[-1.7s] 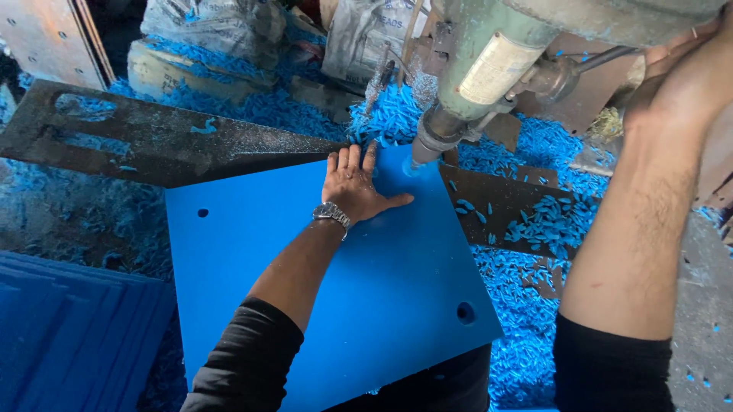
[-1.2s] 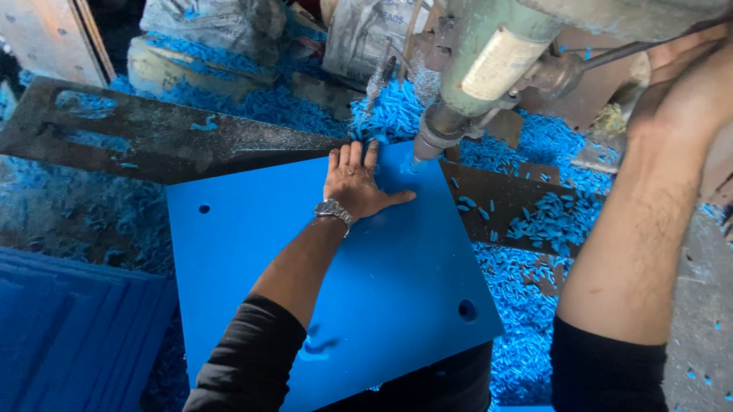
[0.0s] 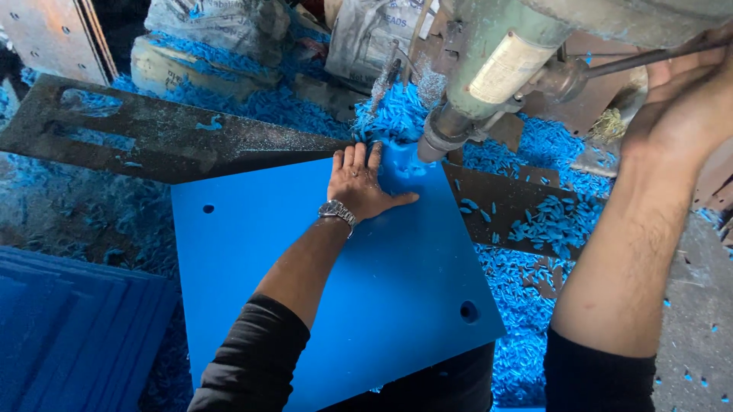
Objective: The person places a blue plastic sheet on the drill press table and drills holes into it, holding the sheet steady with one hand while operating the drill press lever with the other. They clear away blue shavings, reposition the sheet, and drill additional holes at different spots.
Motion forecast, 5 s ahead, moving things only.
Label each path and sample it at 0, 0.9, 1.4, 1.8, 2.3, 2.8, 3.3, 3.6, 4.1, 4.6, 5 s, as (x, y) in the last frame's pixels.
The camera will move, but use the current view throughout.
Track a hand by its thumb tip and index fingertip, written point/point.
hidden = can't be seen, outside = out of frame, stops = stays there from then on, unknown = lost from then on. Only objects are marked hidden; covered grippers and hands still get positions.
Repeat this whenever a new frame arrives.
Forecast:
right hand: outside/(709, 46) outside/(698, 71) outside/(689, 82) outside/(688, 85) outside/(686, 104) outside/(687, 108) (728, 92)/(680, 121) (724, 109)/(673, 131) (726, 116)/(674, 135) (719, 137)/(659, 158) (720, 140)/(661, 155)

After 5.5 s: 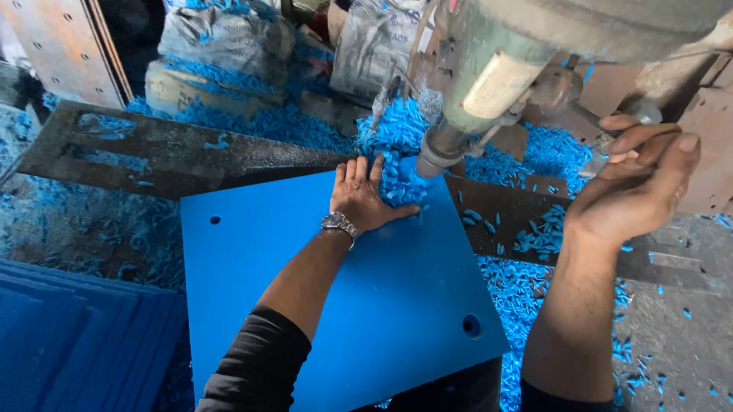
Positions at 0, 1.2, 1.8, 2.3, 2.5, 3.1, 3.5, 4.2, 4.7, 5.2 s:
blue square plastic sheet with corner holes: (336, 287) (338, 284) (337, 291) (341, 289) (341, 291) (338, 367) (338, 386) (332, 386) (336, 389) (331, 386)
spoked metal drill press feed lever: (561, 90) (566, 85) (558, 93) (563, 90) (564, 93) (562, 107) stops
left hand: (413, 211)/(375, 149) (416, 212)/(378, 149) (415, 212)/(376, 152) (418, 215)/(380, 153) (418, 218)/(380, 155) (437, 295)/(399, 219) (448, 321)/(412, 242) (446, 324)/(417, 248) (448, 326)/(417, 243) (448, 321)/(414, 242)
right hand: (696, 146)/(644, 167) (663, 163)/(632, 173) (633, 164)/(637, 162) (624, 22)/(605, 11) (570, 92)/(534, 111) (442, 277)/(451, 252) (454, 257)/(460, 254) (447, 240)/(446, 240) (473, 268)/(467, 276) (501, 283)/(509, 272)

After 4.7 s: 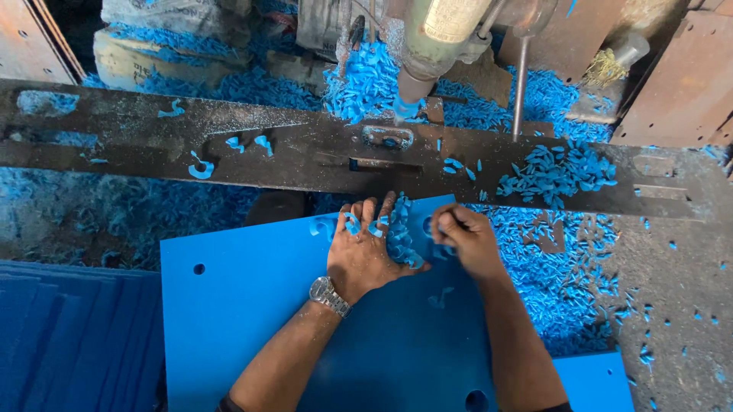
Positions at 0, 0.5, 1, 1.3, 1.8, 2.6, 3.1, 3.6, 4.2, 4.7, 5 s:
blue square plastic sheet with corner holes: (322, 346) (317, 343) (318, 342) (316, 341) (318, 341) (317, 341) (321, 343) (317, 343) (330, 285) (274, 231) (274, 240)
left hand: (427, 272)/(390, 191) (426, 267)/(387, 190) (425, 267)/(387, 192) (424, 267)/(385, 191) (418, 261)/(385, 192) (422, 259)/(388, 194) (503, 395)/(518, 363) (208, 275)/(181, 247) outside/(255, 374) (171, 309)/(126, 301) (157, 283)/(142, 276)
right hand: (450, 213)/(445, 222) (480, 226)/(488, 215) (442, 217)/(451, 214) (453, 231)/(456, 216) (477, 205)/(491, 202) (446, 251)/(451, 240) (524, 293)/(526, 289) (470, 381)/(453, 365) (444, 375)/(431, 361) (342, 373)/(347, 337) (404, 311)/(409, 252)

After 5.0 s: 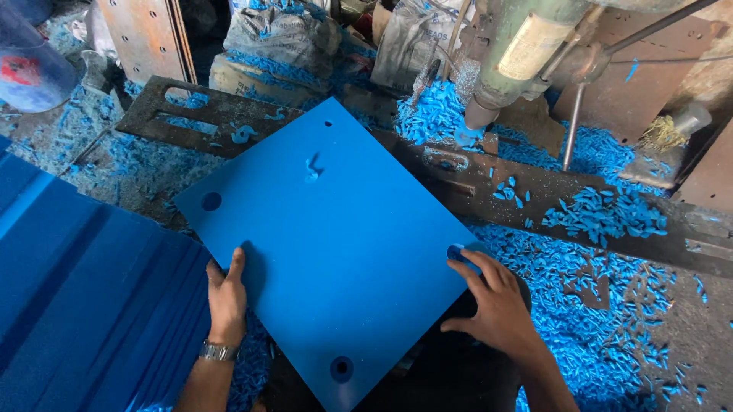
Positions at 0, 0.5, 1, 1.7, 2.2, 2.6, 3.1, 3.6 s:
blue square plastic sheet with corner holes: (334, 235) (325, 236) (339, 292) (391, 266) (388, 262) stops
left hand: (237, 254)/(222, 249) (228, 255)/(227, 251) (223, 289)/(228, 283) (303, 221)/(284, 199) (427, 179)/(404, 139) (435, 175)/(404, 134) stops
right hand: (444, 314)/(455, 257) (460, 300)/(456, 263) (466, 388)/(468, 378) (509, 370)/(500, 345) (488, 392)/(501, 365) (572, 287)/(592, 254) outside (549, 177)/(550, 168)

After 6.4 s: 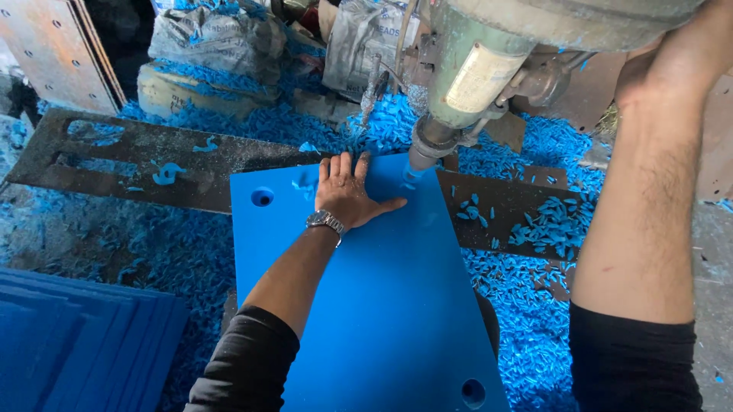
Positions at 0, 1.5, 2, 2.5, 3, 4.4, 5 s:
right hand: outside (714, 21)/(694, 16) (717, 20)/(692, 23) (732, 16)/(692, 32) (725, 30)/(683, 45) (699, 71)/(661, 89) (706, 82)/(661, 97)

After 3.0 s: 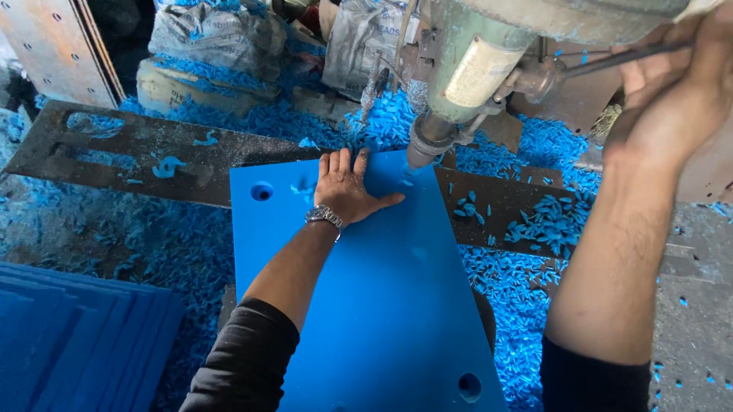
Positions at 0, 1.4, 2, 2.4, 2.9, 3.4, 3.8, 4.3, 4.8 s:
right hand: (720, 29)/(679, 44) (694, 69)/(658, 87) (701, 79)/(658, 95) (701, 79)/(654, 100) (691, 96)/(647, 116) (688, 111)/(647, 121) (686, 116)/(638, 130) (690, 109)/(645, 117) (686, 121)/(641, 130)

